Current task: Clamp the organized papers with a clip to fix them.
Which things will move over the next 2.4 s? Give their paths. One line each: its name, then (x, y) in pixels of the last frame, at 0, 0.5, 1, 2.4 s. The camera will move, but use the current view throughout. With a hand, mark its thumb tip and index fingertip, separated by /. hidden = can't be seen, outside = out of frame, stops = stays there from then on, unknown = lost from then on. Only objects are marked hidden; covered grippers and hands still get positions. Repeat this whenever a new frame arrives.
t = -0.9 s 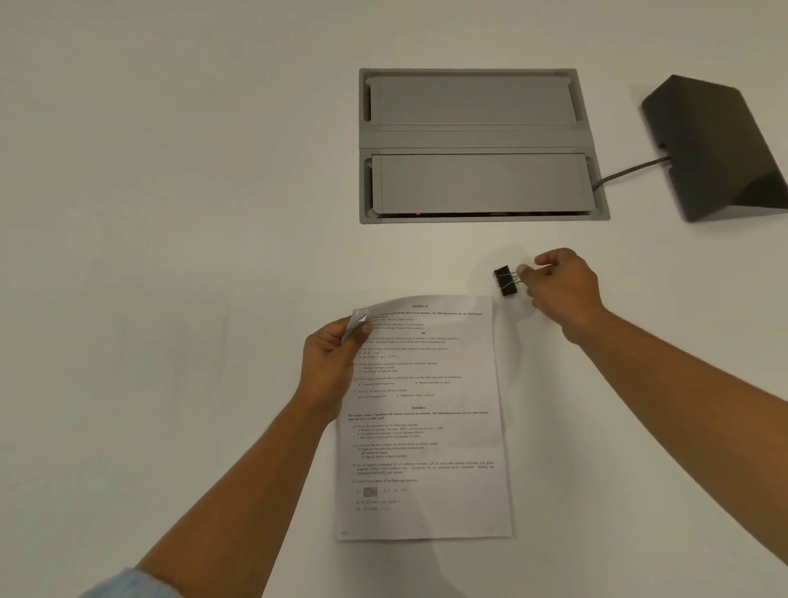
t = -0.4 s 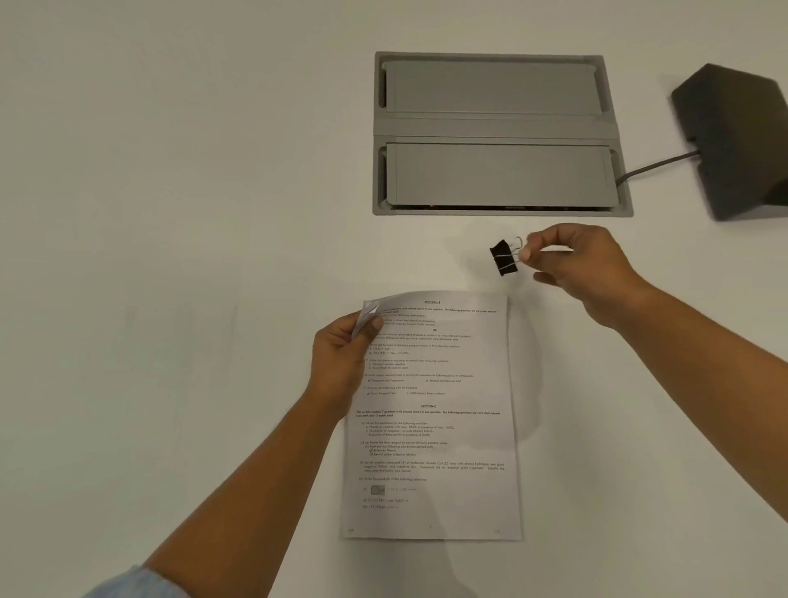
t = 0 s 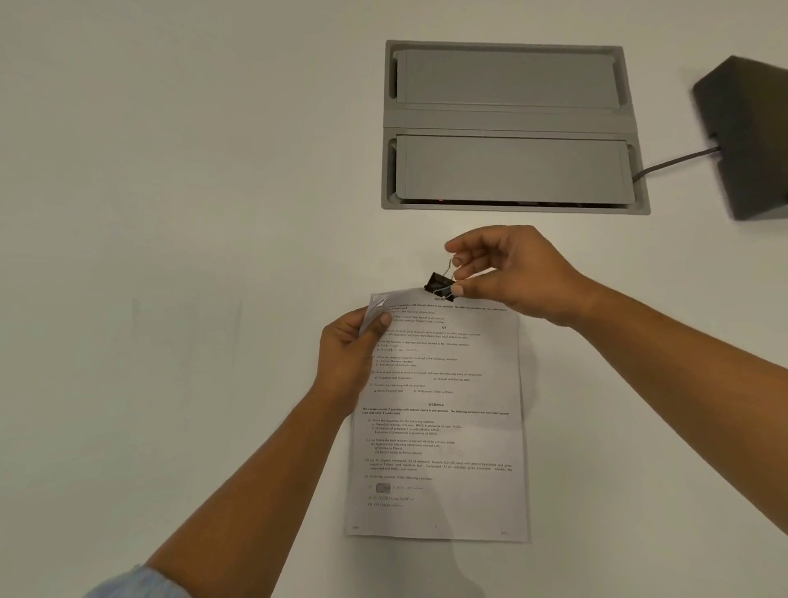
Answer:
stack of printed papers: (440, 411) (439, 411) (439, 412) (447, 325)
black binder clip: (441, 285) (422, 283) (411, 295) (405, 216)
left hand: (388, 318)/(397, 315) (390, 317)/(399, 311) (389, 319)/(398, 314) (399, 292)/(370, 250)
right hand: (455, 293)/(448, 258) (433, 282)/(422, 255) (420, 291)/(407, 271) (518, 271)/(527, 258)

